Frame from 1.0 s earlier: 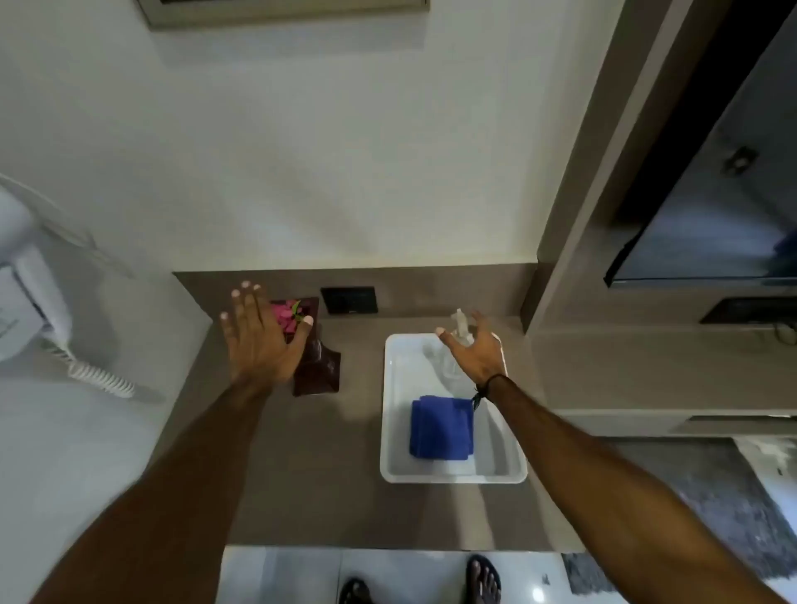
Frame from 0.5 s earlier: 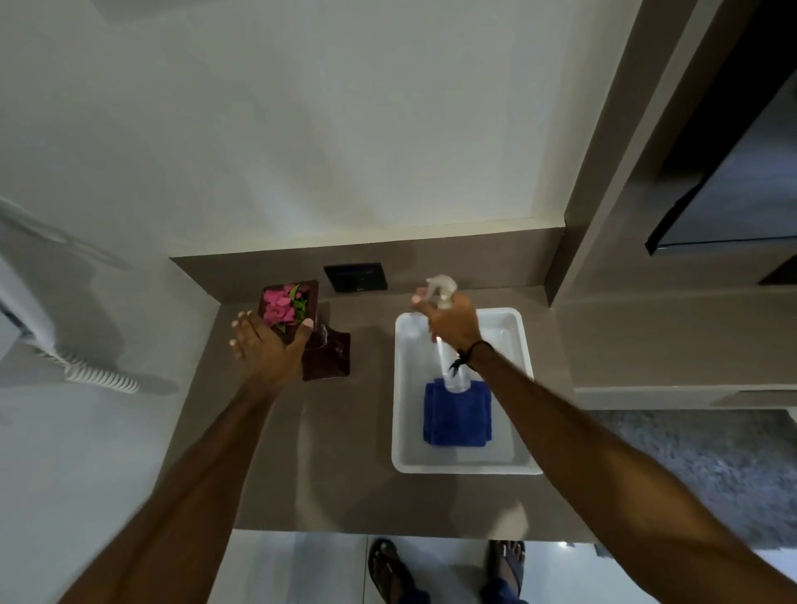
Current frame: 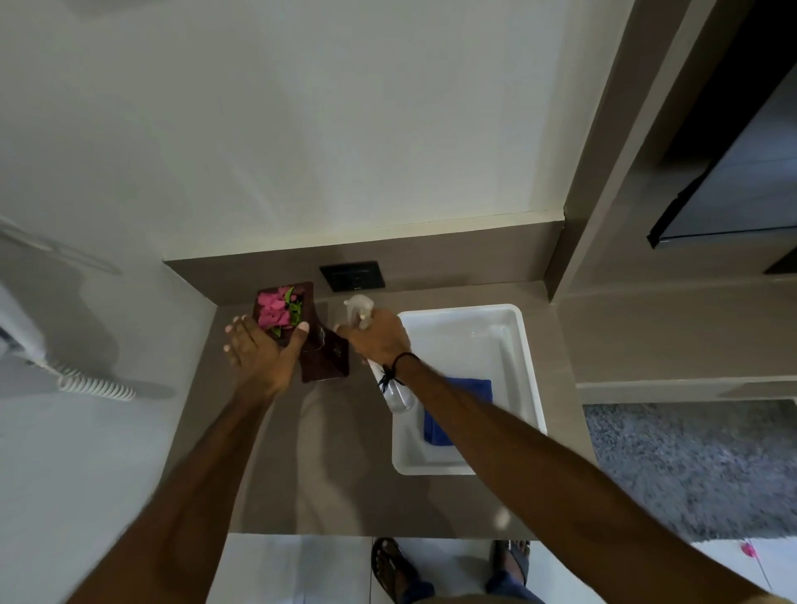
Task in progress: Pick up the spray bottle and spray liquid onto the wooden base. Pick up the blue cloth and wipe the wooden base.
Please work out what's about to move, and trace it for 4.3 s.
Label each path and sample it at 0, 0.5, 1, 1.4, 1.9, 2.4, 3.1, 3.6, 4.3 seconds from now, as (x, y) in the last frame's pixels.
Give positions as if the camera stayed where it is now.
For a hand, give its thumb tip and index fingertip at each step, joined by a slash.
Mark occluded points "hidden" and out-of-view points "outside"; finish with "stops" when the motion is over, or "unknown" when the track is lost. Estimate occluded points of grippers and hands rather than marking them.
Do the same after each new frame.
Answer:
clear spray bottle: (380, 357) (464, 324) stops
blue cloth: (458, 407) (458, 407) (454, 412) (450, 410) (337, 310) (330, 327) (336, 336) (328, 321) (330, 315)
right hand: (335, 327)/(352, 335) (447, 291)/(442, 306) (439, 407)/(467, 373) (436, 407)/(454, 392) (333, 319)/(339, 312) (330, 342)/(326, 339) (343, 354)/(343, 344) (329, 339)/(325, 334) (325, 318)/(328, 309)

